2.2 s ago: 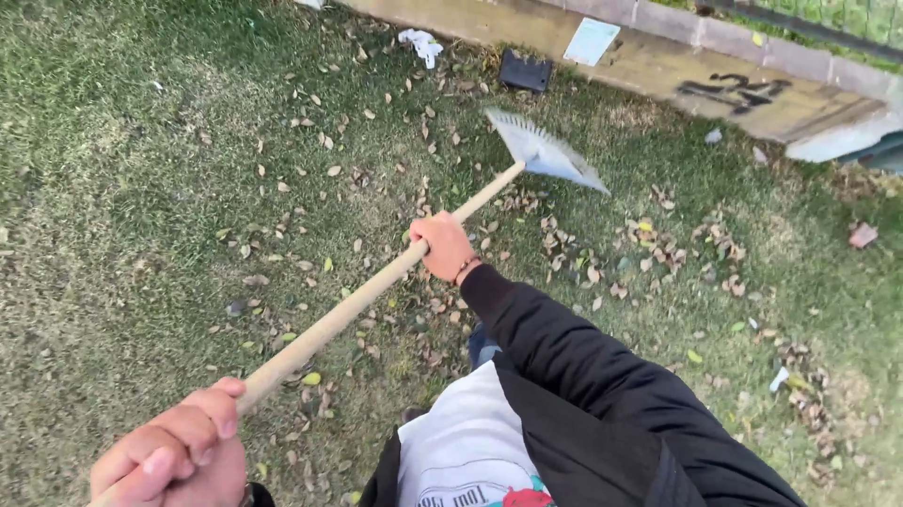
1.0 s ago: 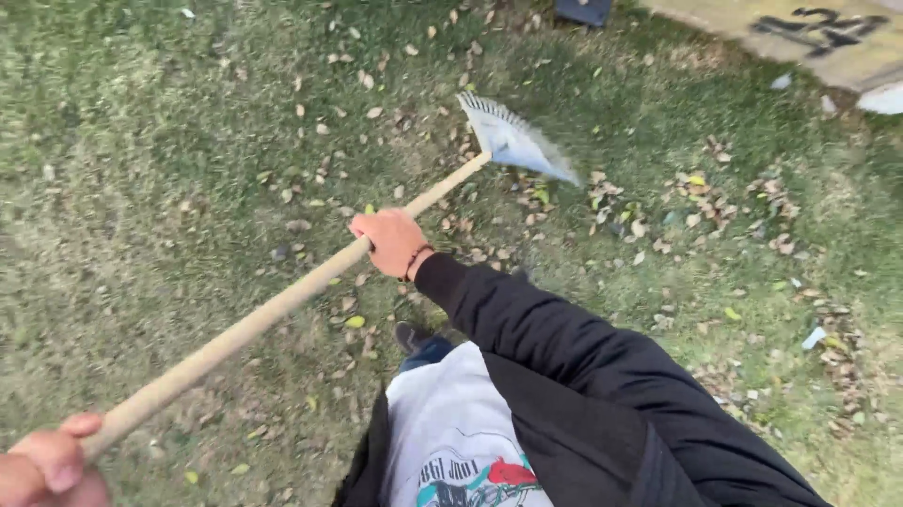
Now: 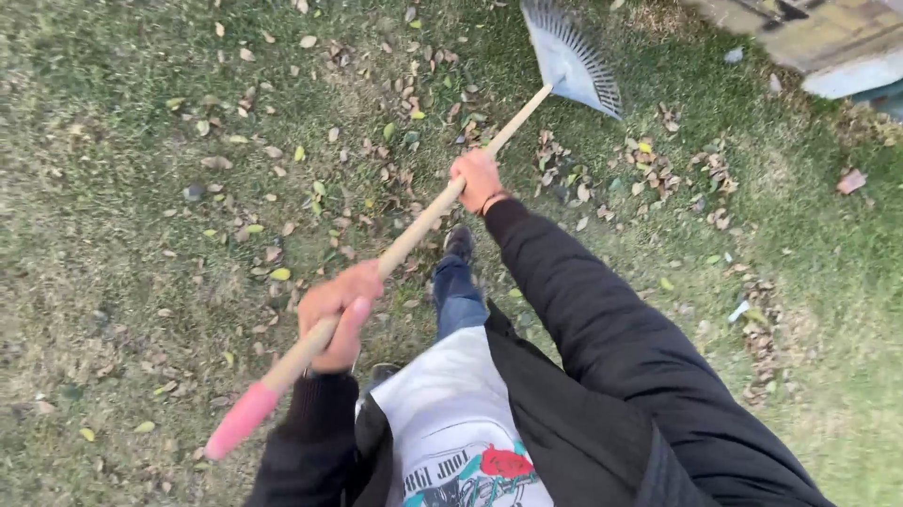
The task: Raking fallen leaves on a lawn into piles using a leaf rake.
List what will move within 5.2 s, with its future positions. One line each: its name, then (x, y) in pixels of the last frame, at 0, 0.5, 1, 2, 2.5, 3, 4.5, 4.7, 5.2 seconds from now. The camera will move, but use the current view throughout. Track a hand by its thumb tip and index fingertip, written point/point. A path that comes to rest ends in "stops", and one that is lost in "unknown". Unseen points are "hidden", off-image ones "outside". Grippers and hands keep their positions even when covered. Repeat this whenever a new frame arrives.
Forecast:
leaf rake with wooden handle and pink tip: (442, 203) (265, 465) (600, 335) (594, 431) outside (835, 382) outside outside (800, 495)
left hand: (360, 296)/(368, 315) outside outside/(538, 506) outside outside outside outside outside outside
right hand: (460, 185)/(458, 179) (297, 417)/(294, 430) (584, 284)/(586, 286) (574, 347)/(581, 351) (553, 483)/(557, 494) (783, 313)/(789, 313) outside (651, 502)/outside (759, 417)/(771, 418)

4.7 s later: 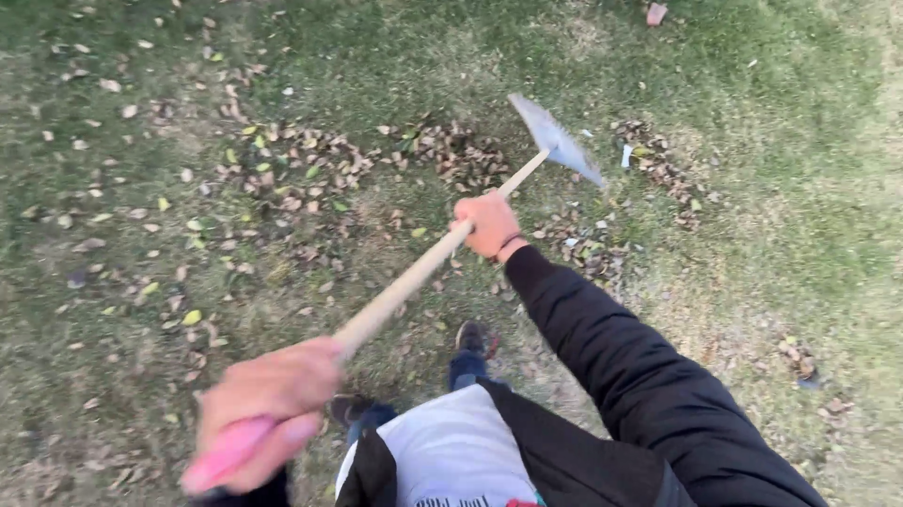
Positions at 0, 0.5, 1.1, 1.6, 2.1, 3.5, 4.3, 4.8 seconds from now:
leaf rake with wooden handle and pink tip: (450, 242) (589, 161) (402, 230) (157, 292) (381, 246) (454, 279) (280, 425) (667, 319)
left hand: (315, 419)/(325, 412) (612, 181)/(593, 194) (281, 311)/(267, 332) outside (91, 454)/(89, 450) (343, 339)/(331, 350) outside (658, 495)/(640, 484)
right hand: (453, 220)/(468, 227) (577, 155)/(585, 148) (433, 215)/(440, 211) (282, 246)/(297, 257) (421, 224)/(435, 235) (473, 267)/(484, 266) (367, 337)/(374, 357) (638, 279)/(641, 283)

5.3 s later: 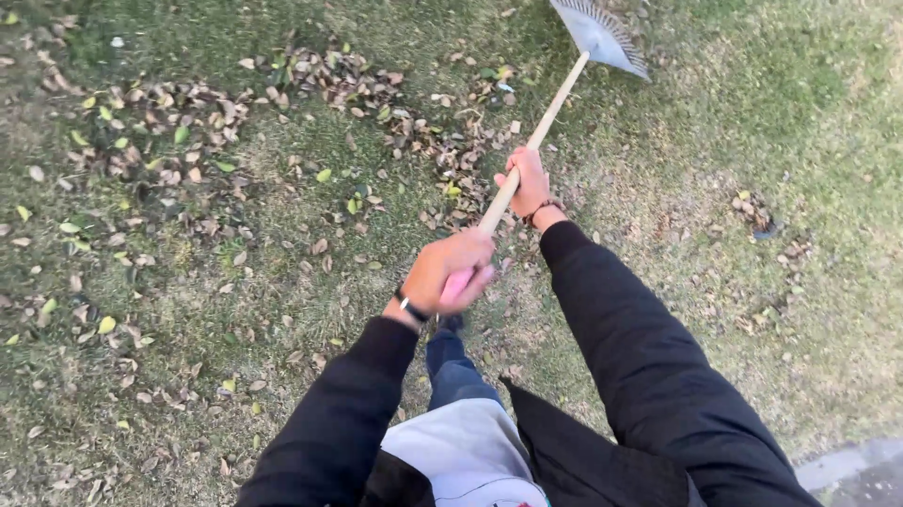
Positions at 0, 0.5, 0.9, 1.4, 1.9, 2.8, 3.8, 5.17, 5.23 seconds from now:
leaf rake with wooden handle and pink tip: (504, 197) (240, 390) outside (496, 207) (629, 76) (413, 338) outside (371, 339) (387, 338)
left hand: (489, 271)/(478, 278) outside unknown
right hand: (492, 177)/(505, 167) (323, 293)/(337, 298) (267, 367)/(265, 375) (498, 170)/(510, 172) (617, 53)/(616, 59) (428, 272)/(432, 276) (589, 4)/outside (386, 275)/(395, 282) (397, 276)/(406, 284)

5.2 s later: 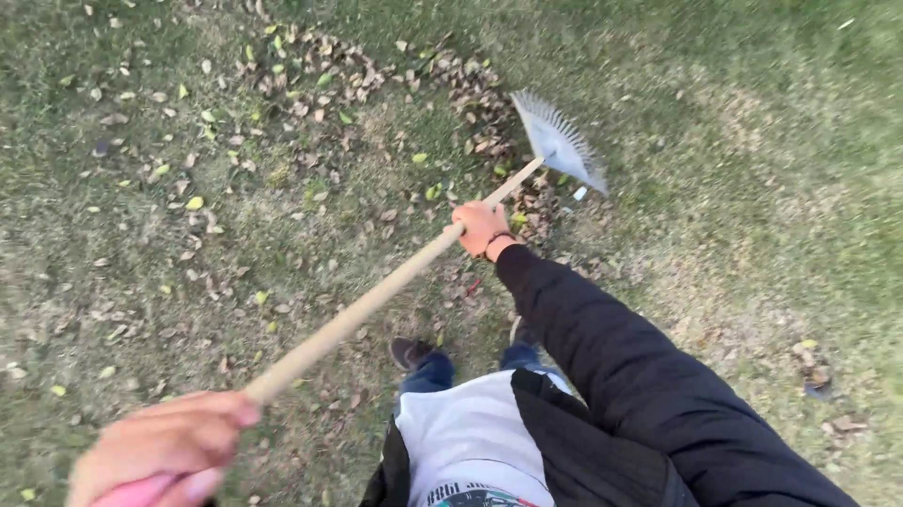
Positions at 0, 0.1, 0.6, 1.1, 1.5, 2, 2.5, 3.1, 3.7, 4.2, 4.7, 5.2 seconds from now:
leaf rake with wooden handle and pink tip: (443, 241) (458, 242) (680, 232) (586, 236) (310, 283) (374, 339) (667, 473) (602, 448) (381, 446) (461, 493) (712, 473) (615, 446)
left hand: (226, 475)/(226, 483) (207, 506)/outside (608, 330)/(614, 337) (523, 293)/(512, 304) outside/(19, 448) outside outside outside outside outside outside outside
right hand: (458, 225)/(464, 232) (468, 228)/(473, 237) (657, 223)/(653, 219) (600, 228)/(604, 225) (380, 263)/(377, 271) (405, 331)/(401, 335) (645, 407)/(651, 422) (592, 399)/(607, 404) (423, 387)/(422, 394) (500, 417)/(496, 425) (687, 406)/(695, 405) (608, 387)/(620, 390)

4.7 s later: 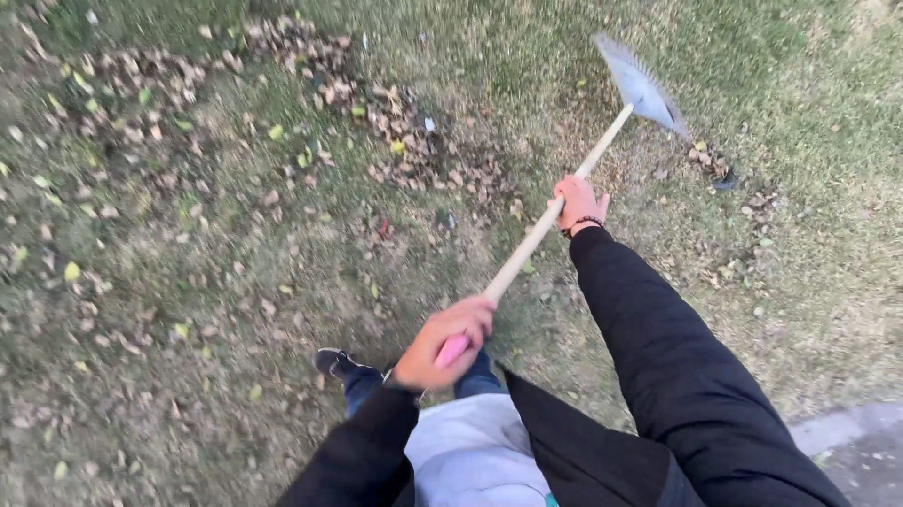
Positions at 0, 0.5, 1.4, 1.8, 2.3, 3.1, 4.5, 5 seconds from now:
leaf rake with wooden handle and pink tip: (546, 221) (469, 247) (157, 402) (462, 379) (720, 279) outside (778, 269) outside
left hand: (480, 346)/(473, 352) (394, 330)/(398, 325) outside outside (639, 466)/(616, 440) outside (822, 378)/(814, 391) outside
right hand: (551, 203)/(556, 200) (486, 226)/(497, 224) (280, 324)/(277, 333) (488, 317)/(486, 322) (668, 249)/(672, 262) (878, 167)/(880, 173) (697, 247)/(708, 258) (797, 273)/(800, 286)

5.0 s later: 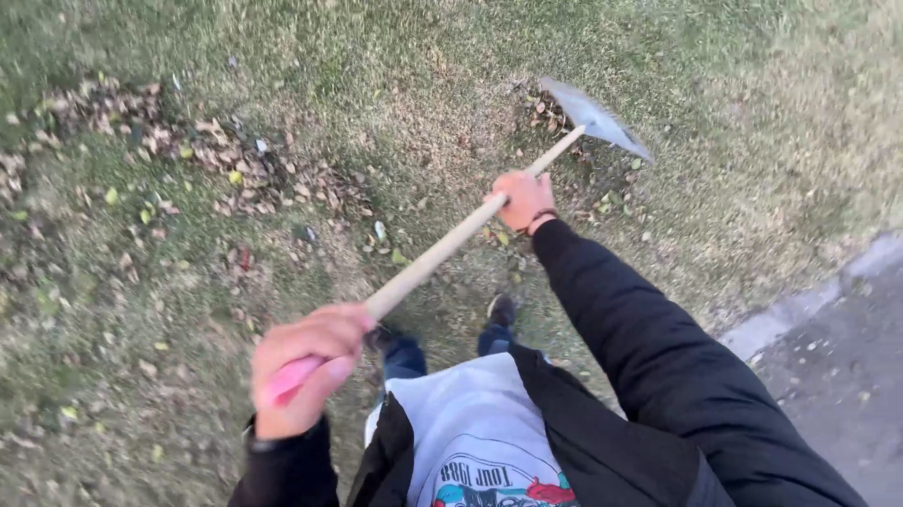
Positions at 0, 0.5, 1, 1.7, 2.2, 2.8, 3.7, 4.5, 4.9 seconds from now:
leaf rake with wooden handle and pink tip: (484, 213) (543, 220) (354, 306) (399, 348) (554, 297) (249, 427) (213, 444) (314, 329) (112, 475)
left hand: (352, 360)/(351, 372) (505, 299)/(496, 314) (160, 477)/(166, 494) outside (480, 410)/(472, 420) outside outside (158, 469)/(161, 480) outside
right hand: (487, 194)/(498, 206) (546, 201)/(555, 197) (405, 263)/(410, 259) (458, 284)/(452, 288) (582, 267)/(580, 262) (354, 338)/(354, 340) (337, 353)/(332, 353) (385, 277)/(382, 277) (255, 369)/(254, 369)

